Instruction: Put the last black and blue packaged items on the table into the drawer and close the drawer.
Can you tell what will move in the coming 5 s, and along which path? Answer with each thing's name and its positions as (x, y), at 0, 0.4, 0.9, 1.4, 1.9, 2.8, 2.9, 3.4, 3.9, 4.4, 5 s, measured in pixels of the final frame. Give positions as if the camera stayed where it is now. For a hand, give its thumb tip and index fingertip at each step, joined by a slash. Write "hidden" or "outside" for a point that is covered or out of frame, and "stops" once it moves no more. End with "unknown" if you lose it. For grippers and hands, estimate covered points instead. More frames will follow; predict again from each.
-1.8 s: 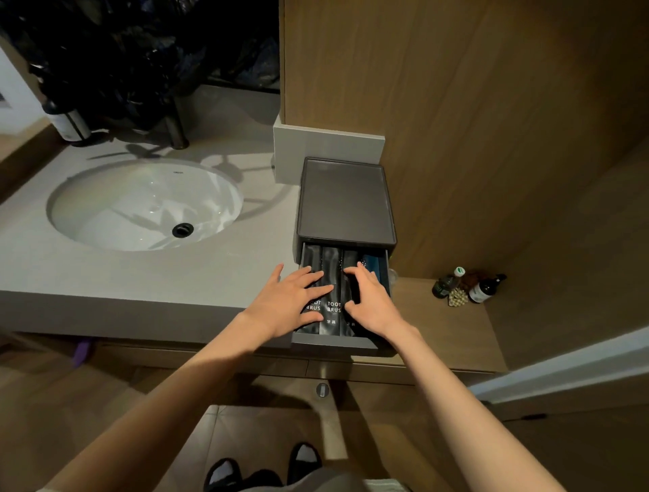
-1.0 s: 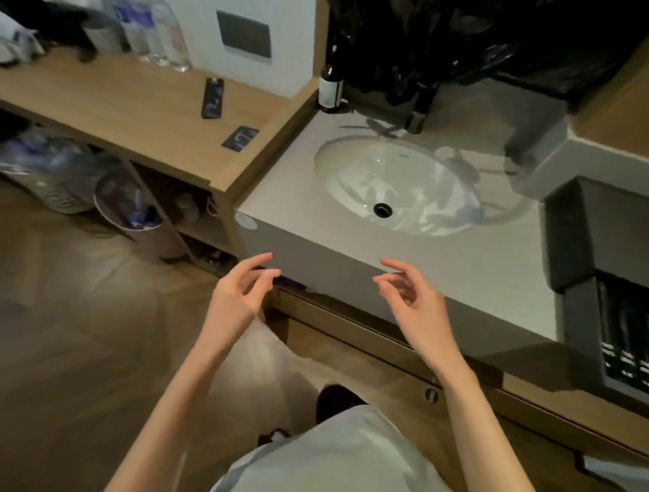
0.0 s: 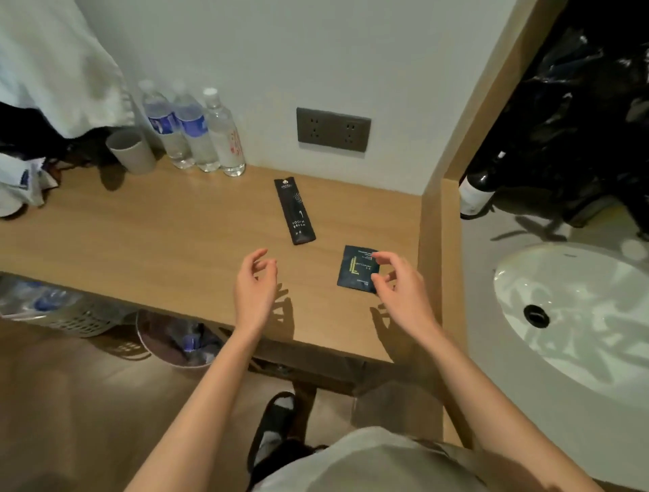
black toothbrush packet: (295, 210) (293, 207) (292, 208) (293, 208) (439, 260) outside outside outside outside outside outside
blue square sachet: (359, 269) (356, 265) (358, 269) (361, 260) (529, 366) outside outside outside outside outside outside
left hand: (273, 259)/(266, 247) (313, 219)/(290, 214) (308, 225)/(282, 213) (294, 214)/(294, 217) (422, 279)/(428, 275) outside outside outside outside outside outside
right hand: (375, 271)/(374, 251) (350, 265)/(372, 250) (340, 271)/(381, 249) (357, 252)/(386, 235) (539, 372)/(614, 348) outside outside outside outside outside outside

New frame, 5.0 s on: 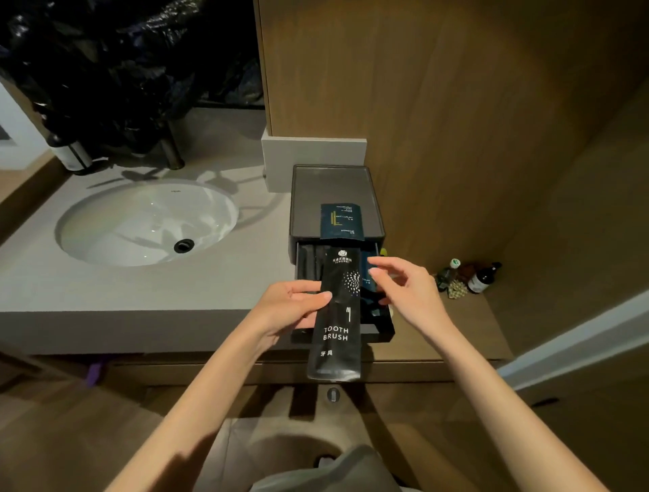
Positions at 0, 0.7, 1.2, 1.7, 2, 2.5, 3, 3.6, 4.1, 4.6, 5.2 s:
black toothbrush packet: (339, 312) (365, 286) (372, 282) (366, 288) stops
blue square sachet: (342, 221) (342, 221) (342, 221) (342, 221) (342, 221) (345, 220) (349, 217) (338, 261) (342, 264) (355, 284) (358, 287)
left hand: (330, 299)/(328, 289) (351, 273)/(345, 264) (361, 270)/(352, 244) (358, 307)/(354, 267) (349, 267)/(353, 247) (344, 242)/(347, 215) (324, 227)/(347, 213) (312, 264)/(326, 246) (317, 266)/(311, 251) (334, 288)/(328, 263) (342, 290)/(336, 277)
right hand: (373, 270)/(368, 258) (386, 311)/(385, 292) (383, 313)/(386, 288) (385, 312)/(384, 288) (385, 305)/(385, 284) (380, 278)/(378, 258) (390, 244)/(386, 229) (359, 249)/(361, 228) (367, 269)/(376, 247) (355, 250)/(348, 246) (381, 296)/(381, 273)

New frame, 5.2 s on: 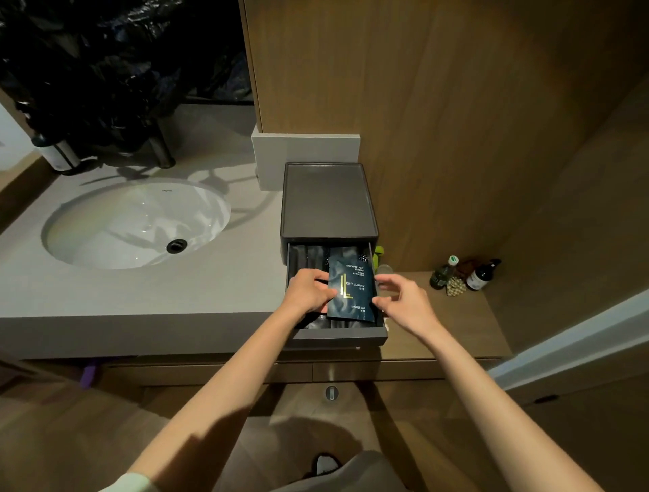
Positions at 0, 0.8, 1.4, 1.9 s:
dark gray amenity box drawer: (334, 293) (334, 293) (332, 292) (329, 275)
left hand: (335, 292)/(329, 279) (344, 302)/(334, 282) (309, 337)/(317, 312) (304, 304)/(312, 279)
right hand: (374, 298)/(374, 274) (367, 304)/(364, 279) (351, 334)/(343, 313) (353, 299)/(345, 280)

